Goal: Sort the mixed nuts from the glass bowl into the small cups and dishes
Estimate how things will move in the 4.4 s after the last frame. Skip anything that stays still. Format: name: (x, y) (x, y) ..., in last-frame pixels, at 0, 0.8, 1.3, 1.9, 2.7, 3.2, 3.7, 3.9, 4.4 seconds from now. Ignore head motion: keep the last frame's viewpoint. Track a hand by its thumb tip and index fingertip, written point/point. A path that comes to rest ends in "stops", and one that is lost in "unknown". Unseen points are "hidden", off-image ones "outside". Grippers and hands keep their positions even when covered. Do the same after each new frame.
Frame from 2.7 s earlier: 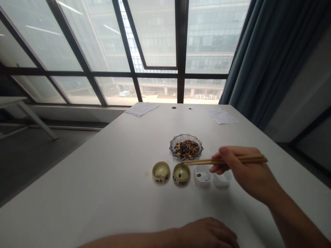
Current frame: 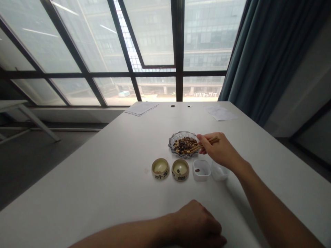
pair of wooden chopsticks: (203, 145) (255, 151) (238, 135) (210, 141) (232, 150) (226, 135) (198, 147) (196, 148) (195, 147)
dark brown seed: hidden hidden hidden hidden (203, 166) (204, 173) stops
right hand: (194, 137)/(199, 150) (235, 142)/(241, 156) (225, 121)/(223, 134) (202, 129)/(203, 141) (216, 139)/(221, 151) (216, 124)/(213, 134) (192, 140)/(194, 151) (190, 141)/(191, 151) (188, 140)/(189, 150)

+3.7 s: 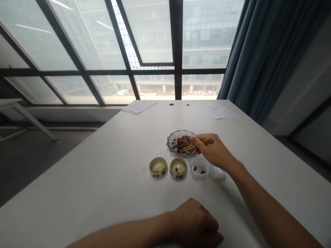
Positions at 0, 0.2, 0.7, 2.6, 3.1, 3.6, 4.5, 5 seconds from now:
pair of wooden chopsticks: (196, 145) (194, 146) (193, 146) (274, 136) (246, 134) (185, 148) (200, 135) (198, 139)
small pale nut: hidden hidden hidden (223, 154) (200, 149) (159, 164) stops
right hand: (189, 139)/(192, 149) (187, 140)/(189, 150) (186, 139)/(187, 148) (257, 122)/(255, 138) (229, 123)/(226, 137) (177, 140)/(176, 155) (193, 126)/(194, 139) (191, 128)/(193, 141)

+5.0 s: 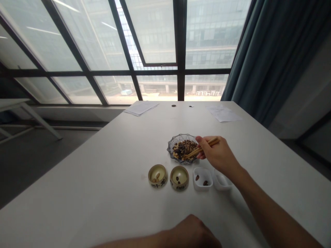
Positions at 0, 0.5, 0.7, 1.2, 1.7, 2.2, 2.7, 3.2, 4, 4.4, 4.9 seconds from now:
pair of wooden chopsticks: (202, 149) (229, 141) (246, 149) (242, 156) (242, 158) (237, 159) (235, 158) (232, 157) (233, 147) (255, 138) (260, 137)
small white square plastic dish: (202, 179) (202, 179) (202, 179) (202, 179) (202, 179) (202, 179) (202, 179) (203, 178) (204, 177) (209, 176) (207, 178)
dark red raisin: hidden (193, 153) (201, 166) (203, 173) (205, 172) (204, 170) (203, 169) (203, 168) (204, 180) stops
left hand: outside outside outside outside outside outside outside outside (213, 229)/(223, 216) (212, 192)/(206, 161) (208, 191)/(212, 167)
right hand: (194, 136)/(196, 150) (219, 124)/(218, 141) (230, 130)/(230, 148) (221, 144)/(226, 159) (222, 146)/(231, 164) (217, 148)/(225, 165) (215, 150)/(225, 167) (213, 149)/(224, 168) (214, 138)/(218, 150) (236, 123)/(233, 136) (242, 122)/(238, 134)

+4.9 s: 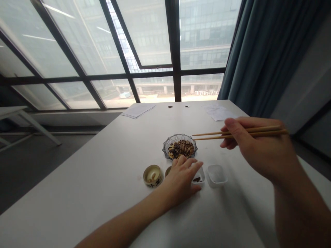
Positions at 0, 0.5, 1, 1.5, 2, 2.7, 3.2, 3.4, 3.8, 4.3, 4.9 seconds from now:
pair of wooden chopsticks: (240, 134) (208, 138) (187, 147) (187, 148) (187, 147) (187, 150) (183, 154) (201, 142) (193, 149) (191, 150) (244, 138)
small pale nut: hidden hidden hidden hidden (168, 155) (153, 159) (151, 178) (151, 178) (151, 178) (151, 178) hidden
golden raisin: hidden hidden hidden hidden hidden hidden hidden hidden hidden (176, 156) (193, 147)
left hand: (200, 188)/(204, 164) outside/(219, 238) (208, 245)/(218, 241) (207, 245)/(217, 241) (207, 245)/(218, 241) (207, 246)/(216, 241) (208, 245)/(215, 237) (208, 245)/(215, 238) (209, 246)/(215, 239) (209, 246)/(214, 237) (208, 245)/(217, 239)
right hand: (223, 120)/(222, 132) (197, 132)/(199, 139) (180, 142)/(184, 150) (181, 139)/(184, 147) (181, 139)/(183, 147) (180, 137)/(181, 148) (177, 143)/(178, 153) (189, 136)/(192, 144) (185, 146)/(188, 154) (184, 144)/(189, 155) (226, 127)/(227, 136)

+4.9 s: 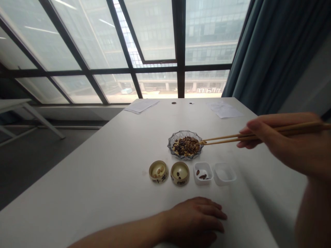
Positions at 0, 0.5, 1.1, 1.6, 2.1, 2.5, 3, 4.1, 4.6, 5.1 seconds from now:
pair of wooden chopsticks: (265, 134) (274, 139) (285, 145) (276, 135) (231, 135) (214, 139) (213, 140) (208, 143) (212, 142) (263, 149)
golden raisin: (204, 143) (211, 154) (221, 170) stops
reddish brown raisin: hidden hidden hidden hidden hidden hidden hidden hidden (189, 147) (203, 160)

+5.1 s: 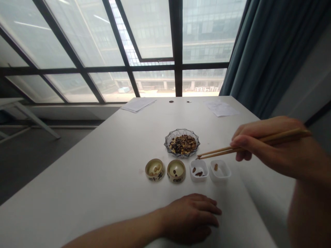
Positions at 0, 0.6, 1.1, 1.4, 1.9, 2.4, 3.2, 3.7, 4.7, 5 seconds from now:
pair of wooden chopsticks: (253, 145) (234, 137) (207, 135) (203, 136) (211, 132) (238, 146) (217, 133) (211, 136) (243, 144) (235, 150)
reddish brown raisin: (198, 158) (194, 174) (194, 174) (194, 174) (194, 174) (194, 174) hidden hidden hidden hidden
dark red raisin: hidden hidden hidden (185, 143) (184, 139) (199, 165) (197, 174) stops
small dark nut: hidden hidden hidden hidden hidden hidden hidden (194, 143) (195, 160) (197, 165)
right hand: (230, 139)/(239, 156) (216, 131)/(218, 141) (197, 127)/(199, 135) (195, 127)/(198, 138) (207, 117)/(206, 131) (218, 130)/(225, 150) (207, 123)/(209, 134) (200, 128)/(206, 139) (223, 130)/(224, 147) (215, 140)/(221, 157)

